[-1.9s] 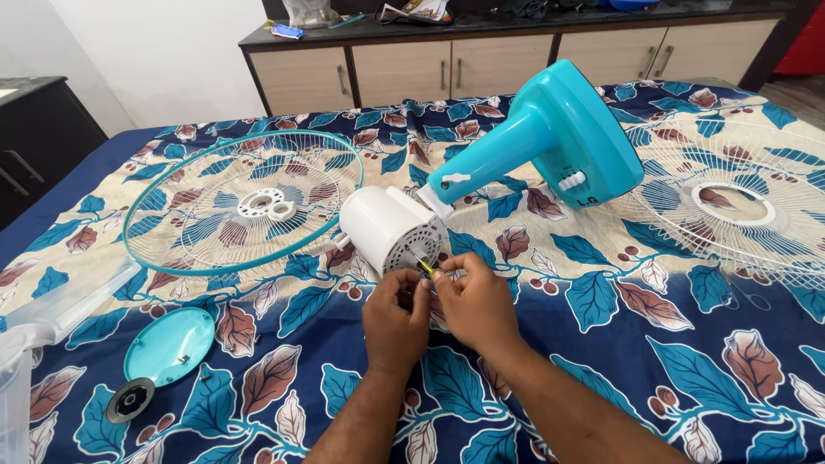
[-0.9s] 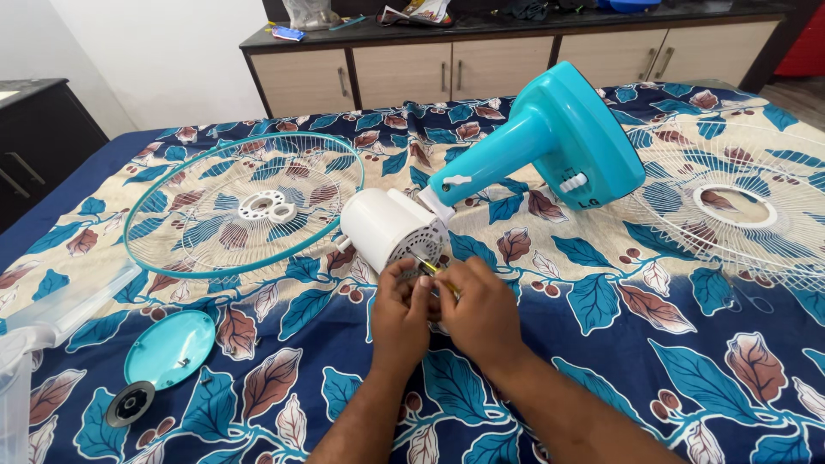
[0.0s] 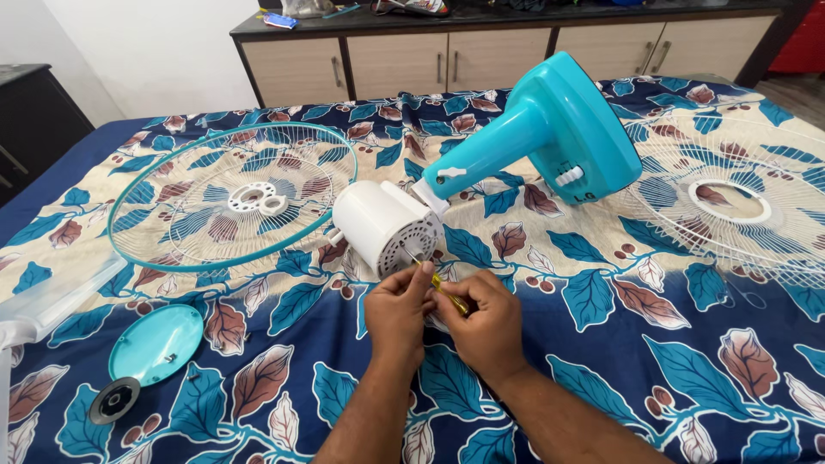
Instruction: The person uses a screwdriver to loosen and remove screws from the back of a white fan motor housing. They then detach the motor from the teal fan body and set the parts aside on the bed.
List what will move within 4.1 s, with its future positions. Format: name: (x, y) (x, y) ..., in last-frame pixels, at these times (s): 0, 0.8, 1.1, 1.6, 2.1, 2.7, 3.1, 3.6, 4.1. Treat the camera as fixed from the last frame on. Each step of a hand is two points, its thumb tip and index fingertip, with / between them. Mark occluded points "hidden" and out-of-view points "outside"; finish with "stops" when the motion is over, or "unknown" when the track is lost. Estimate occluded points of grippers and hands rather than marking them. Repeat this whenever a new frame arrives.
right hand: (439, 298)/(448, 291) (436, 298)/(443, 289) (436, 298)/(443, 292) (437, 297)/(444, 291) (457, 293)/(439, 302) (444, 295)/(444, 278) (452, 286)/(453, 280) (448, 280)/(450, 283) (435, 297)/(455, 268)

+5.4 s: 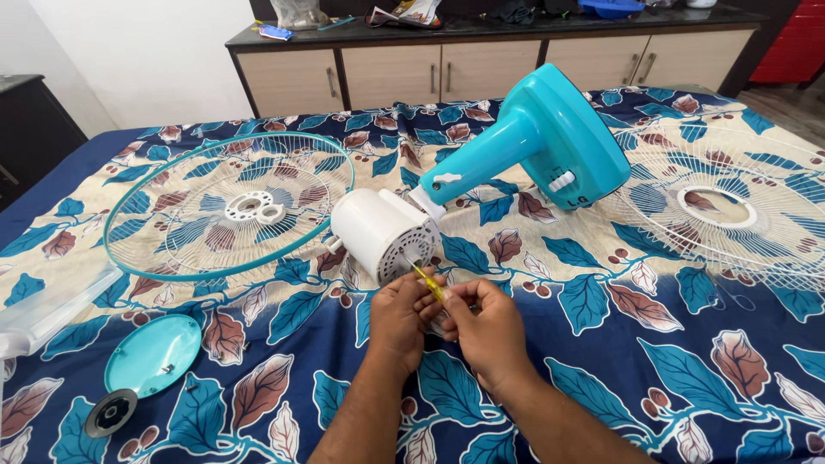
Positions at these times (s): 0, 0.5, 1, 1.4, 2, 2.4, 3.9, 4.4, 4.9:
yellow screwdriver: (429, 282) (400, 299) (308, 310) (308, 315) (309, 315) (305, 322) (274, 308) stops
left hand: (419, 275)/(428, 271) (393, 276)/(405, 280) (316, 308)/(306, 299) (318, 311)/(310, 307) (320, 314)/(311, 307) (319, 313)/(303, 300) (188, 357)/(186, 351) (195, 369)/(193, 347) (150, 354)/(140, 337)
right hand: (442, 292)/(444, 295) (443, 278)/(447, 274) (399, 260)/(412, 255) (402, 257)/(410, 254) (406, 258)/(414, 253) (360, 299)/(367, 297) (227, 331)/(223, 323) (222, 344)/(228, 340) (189, 344)/(194, 340)

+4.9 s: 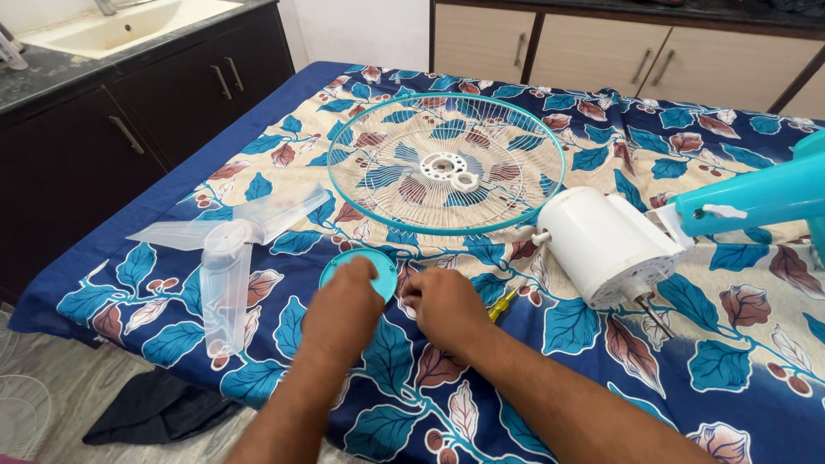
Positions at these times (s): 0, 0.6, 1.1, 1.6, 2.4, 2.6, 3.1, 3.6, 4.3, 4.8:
yellow screwdriver: (501, 304) (501, 304) (501, 304) (540, 380) (768, 401) outside outside outside (583, 406) (542, 412)
round teal cap: (358, 277) (354, 279) (390, 296) stops
small metal scissors: hidden hidden hidden hidden hidden outside hidden hidden hidden (395, 305)
left hand: (371, 295)/(367, 276) (342, 281)/(334, 261) (355, 283)/(341, 272) (501, 393)/(474, 342) (643, 400)/(625, 371) outside/(708, 412) outside/(759, 413) outside/(777, 419) (451, 340)/(438, 334) (369, 276)/(362, 281)
right hand: (405, 300)/(407, 297) (379, 271)/(377, 267) (406, 280)/(411, 277) (531, 371)/(509, 347) (757, 408)/(753, 382) outside outside outside (553, 411)/(566, 388) (517, 414)/(529, 393)

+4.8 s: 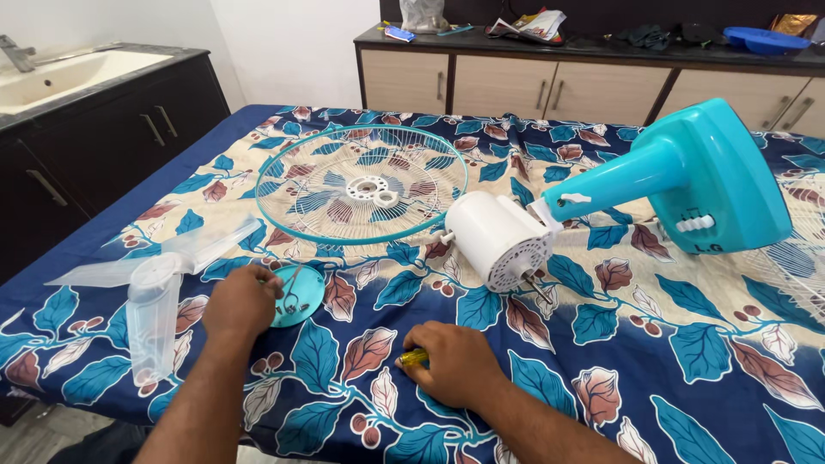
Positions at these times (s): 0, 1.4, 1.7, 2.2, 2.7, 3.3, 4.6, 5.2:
yellow screwdriver: (412, 358) (592, 291) (610, 299) (604, 304) (605, 295) (630, 272) (472, 281) (472, 281)
teal fan body with white motor: (614, 182) (614, 182) (614, 182) (631, 180) (628, 178) (628, 175) (628, 173) (622, 183)
small metal scissors: (287, 291) (326, 270) stops
left hand: (279, 280)/(276, 286) (516, 267)/(480, 233) (517, 273)/(498, 255) (530, 297)/(509, 290) (496, 263)/(472, 264) (514, 284)/(489, 234) (513, 289)/(467, 242) (494, 264)/(466, 232)
right hand: (400, 367)/(412, 351) (552, 286)/(568, 285) (564, 294)/(581, 280) (573, 297)/(583, 299) (556, 296)/(574, 294) (602, 289)/(608, 269) (704, 211)/(809, 196) (752, 228)/(799, 224)

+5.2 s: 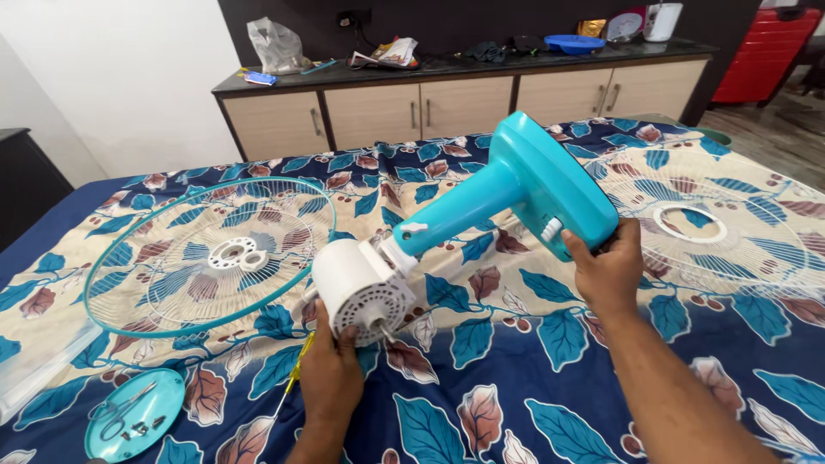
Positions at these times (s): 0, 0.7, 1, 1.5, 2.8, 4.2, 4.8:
teal fan body with white motor: (458, 210) (481, 241) (479, 240) (477, 237) (475, 237) (485, 251) (482, 262)
left hand: (351, 324)/(318, 297) (326, 319)/(318, 310) (322, 321)/(319, 313) (291, 312)/(288, 303) (309, 294)/(305, 290) (307, 292)/(303, 295) (295, 298)/(284, 282)
right hand: (565, 232)/(598, 220) (553, 297)/(611, 287) (432, 323)/(444, 315) (442, 292)/(455, 263) (576, 302)/(634, 287) (578, 307)/(639, 286) (569, 328)/(620, 308)

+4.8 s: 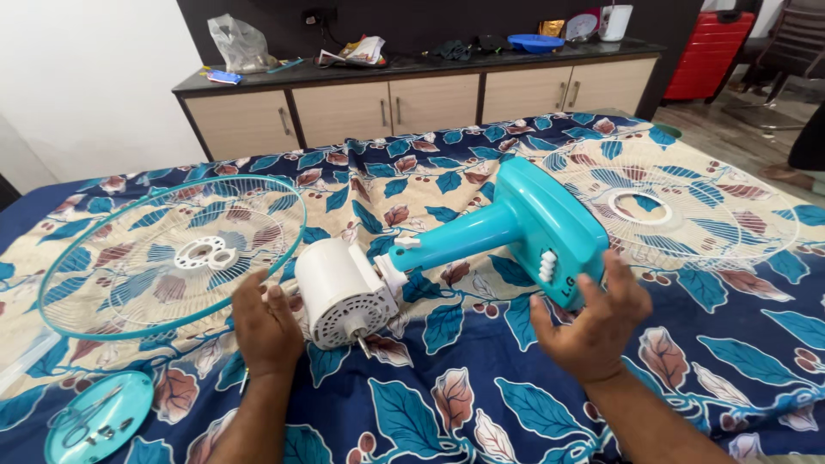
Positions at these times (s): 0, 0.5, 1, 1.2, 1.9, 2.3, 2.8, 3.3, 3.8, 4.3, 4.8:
left hand: (278, 284)/(265, 270) (389, 340)/(313, 275) (382, 339)/(333, 277) (381, 339)/(331, 277) (388, 342)/(332, 278) (391, 342)/(331, 280) (389, 342)/(332, 281) stops
right hand: (537, 296)/(580, 273) (419, 247)/(421, 220) (412, 237)/(412, 234) (411, 241)/(408, 235) (417, 234)/(431, 229) (407, 245)/(418, 236) (422, 251)/(397, 233) (412, 245)/(422, 237) (424, 245)/(397, 241) (403, 242)/(407, 233) (402, 253)/(399, 234)

